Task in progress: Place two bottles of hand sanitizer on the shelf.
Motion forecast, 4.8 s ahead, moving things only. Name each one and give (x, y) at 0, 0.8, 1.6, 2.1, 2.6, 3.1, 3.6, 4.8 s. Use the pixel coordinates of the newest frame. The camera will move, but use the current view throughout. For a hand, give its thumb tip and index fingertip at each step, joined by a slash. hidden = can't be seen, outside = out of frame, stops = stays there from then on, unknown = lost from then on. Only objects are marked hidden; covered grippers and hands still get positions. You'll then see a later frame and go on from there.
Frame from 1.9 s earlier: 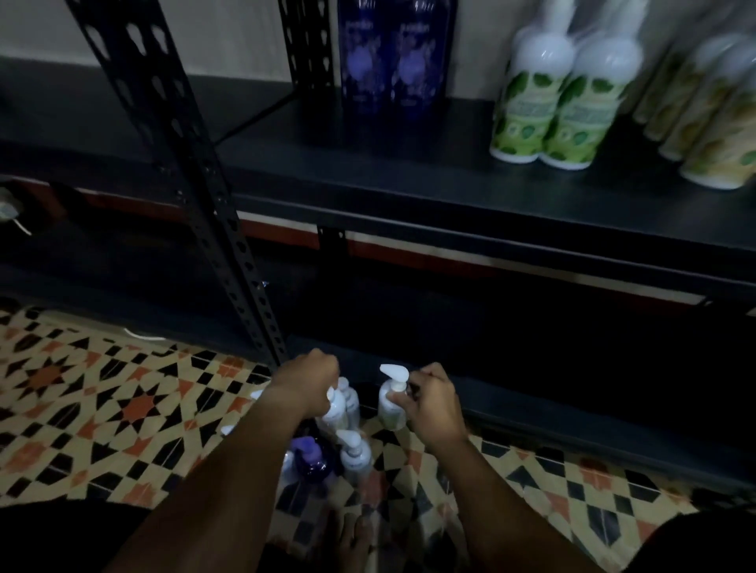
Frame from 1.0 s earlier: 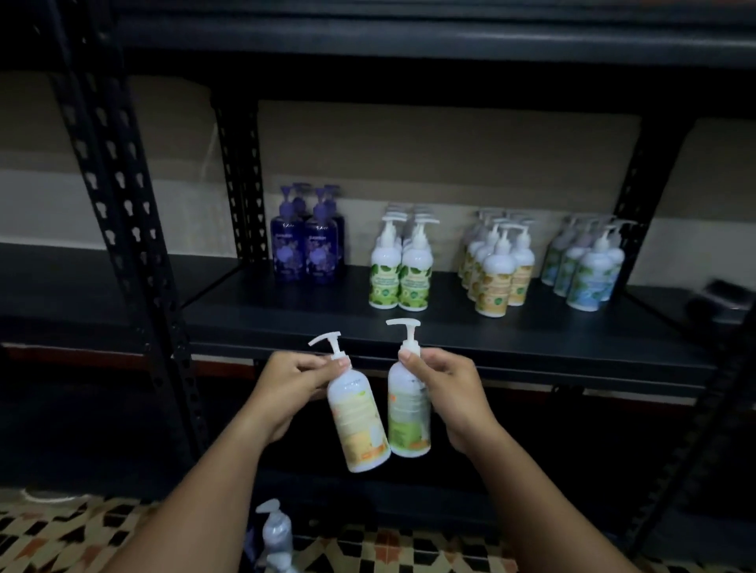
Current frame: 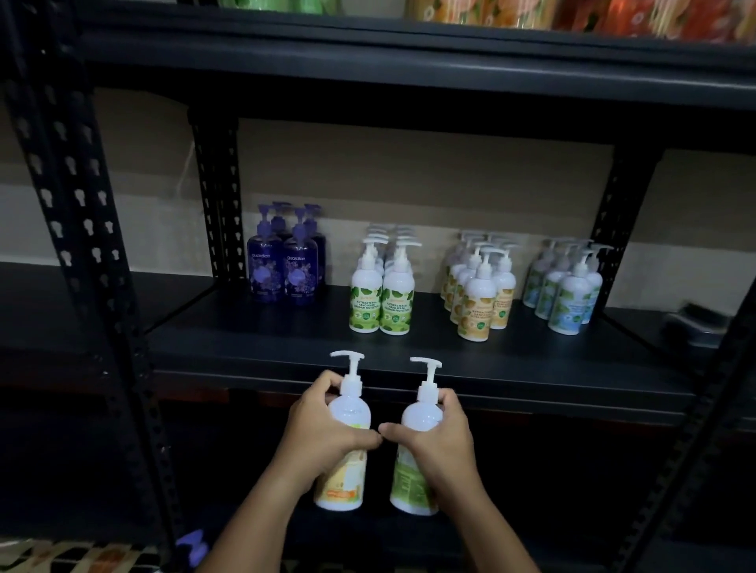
white pump bottle with yellow label: (345, 451) (344, 432) (353, 417) (345, 384) (305, 337) (282, 320) (280, 321) (305, 323)
white pump bottle with green label: (417, 458) (421, 443) (419, 428) (401, 406) (372, 335) (360, 329) (370, 320) (382, 310)
left hand: (382, 443)/(354, 402) (378, 429)/(348, 375) (381, 413)/(368, 355) (368, 401)/(336, 330) (319, 345)/(288, 298) (295, 327)/(261, 281) (294, 327)/(260, 283) (315, 331)/(286, 287)
right hand: (377, 427)/(419, 407) (380, 421)/(427, 387) (383, 422)/(419, 378) (380, 397)/(404, 359) (347, 327)/(378, 286) (330, 331)/(372, 289) (344, 334)/(377, 304) (360, 333)/(398, 314)

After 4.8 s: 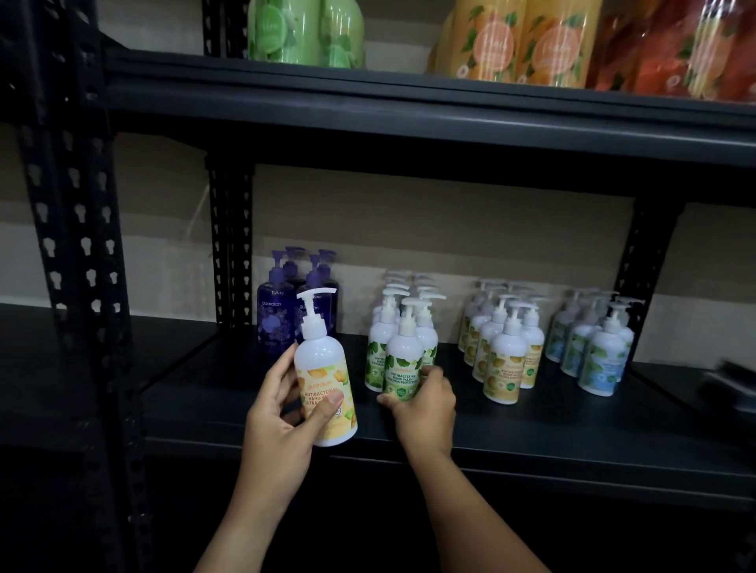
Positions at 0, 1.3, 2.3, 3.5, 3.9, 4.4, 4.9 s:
white pump bottle with yellow label: (325, 389) (527, 400) (557, 385) (543, 370) stops
left hand: (338, 401)/(304, 347) (543, 416)/(519, 356) (583, 403)/(548, 357) (560, 384)/(506, 321) (546, 376)/(495, 324) (543, 379)/(492, 320) (542, 406)/(476, 331)
right hand: (380, 395)/(421, 373) (591, 430)/(598, 426) (614, 428)/(609, 423) (611, 425)/(600, 407) stops

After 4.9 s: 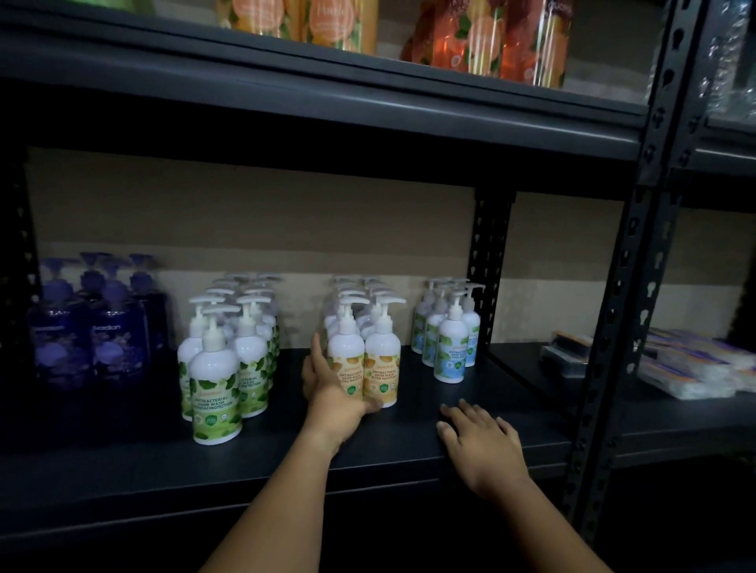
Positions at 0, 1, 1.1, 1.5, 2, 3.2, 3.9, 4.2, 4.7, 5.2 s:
left hand: (383, 406)/(315, 334) outside outside outside outside outside/(196, 557) outside outside outside outside
right hand: (444, 416)/(441, 398) outside outside outside outside outside outside outside outside outside

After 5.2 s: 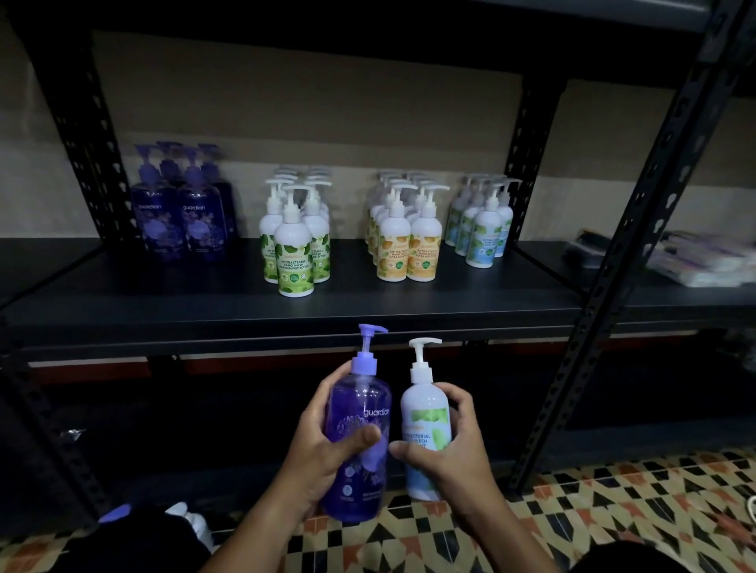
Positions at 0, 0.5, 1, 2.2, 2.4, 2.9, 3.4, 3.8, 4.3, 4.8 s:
purple pump bottle: (357, 445) (362, 433) (371, 422) (469, 253) stops
white pump bottle with blue label: (426, 441) (428, 433) (435, 428) (526, 271) (525, 265) (522, 250) (515, 240) stops
left hand: (389, 433)/(359, 368) (372, 411)/(366, 375) (399, 432)/(368, 362) (496, 259)/(454, 216) (491, 261)/(447, 219) (486, 258)/(443, 229) stops
right hand: (392, 454)/(426, 393) (413, 434)/(416, 397) (401, 437)/(433, 391) (502, 276)/(540, 252) (500, 266)/(539, 245) (506, 269)/(534, 252) (500, 260)/(523, 248) (506, 258)/(526, 243) (504, 258)/(522, 251) (503, 256)/(521, 251)

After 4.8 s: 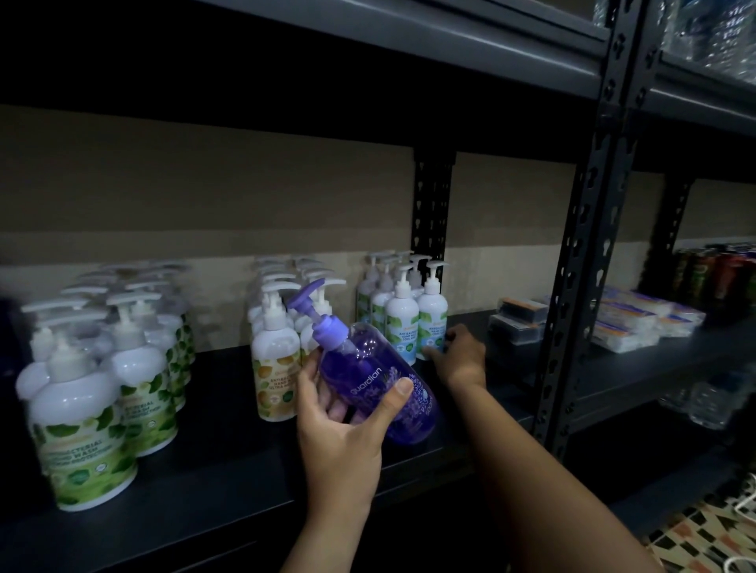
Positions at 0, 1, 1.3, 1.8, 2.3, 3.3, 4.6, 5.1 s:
purple pump bottle: (378, 383) (380, 387) (359, 406) (89, 493) outside outside outside outside
left hand: (409, 395)/(340, 346) (416, 396)/(345, 346) (387, 423)/(330, 351) outside outside outside outside outside
right hand: (426, 349)/(445, 339) (424, 358)/(441, 346) (401, 393)/(415, 373) (157, 519)/(169, 522) outside outside outside outside

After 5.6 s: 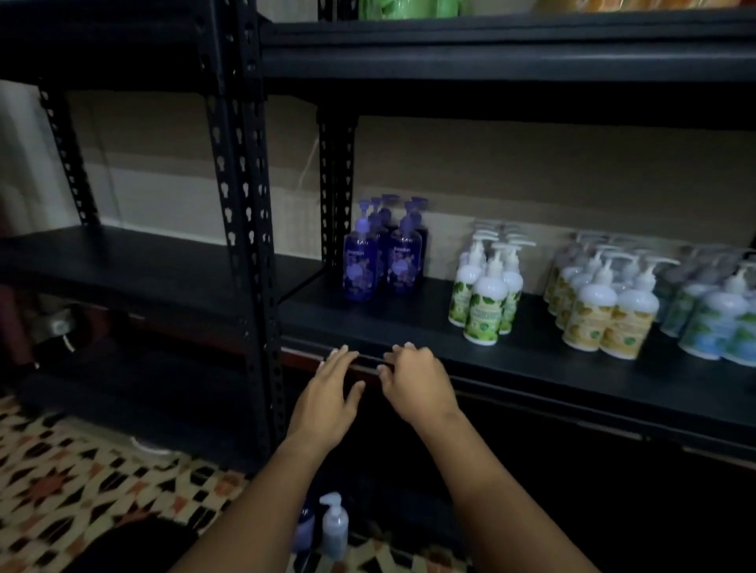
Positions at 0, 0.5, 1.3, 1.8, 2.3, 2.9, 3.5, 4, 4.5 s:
purple pump bottle: (304, 530) (304, 530) (304, 530) (300, 528) (305, 527) (366, 485) (432, 522) (442, 535) (452, 529)
white pump bottle with blue label: (335, 530) (335, 530) (328, 528) (330, 531) (335, 531) (414, 510) (508, 557) outside (557, 566)
left hand: (360, 379)/(355, 348) (283, 549)/(280, 510) (287, 524)/(271, 515) (304, 509)/(292, 481) (311, 508)/(302, 498) (373, 436)/(369, 434) (461, 434)/(440, 453) (481, 523)/(442, 462) (479, 480)/(456, 429)
right hand: (380, 360)/(385, 353) (364, 507)/(362, 518) (331, 524)/(339, 524) (329, 531)/(338, 520) (337, 531)/(345, 529) (410, 468)/(406, 458) (496, 465)/(488, 484) (498, 541)/(526, 505) (546, 512)/(542, 481)

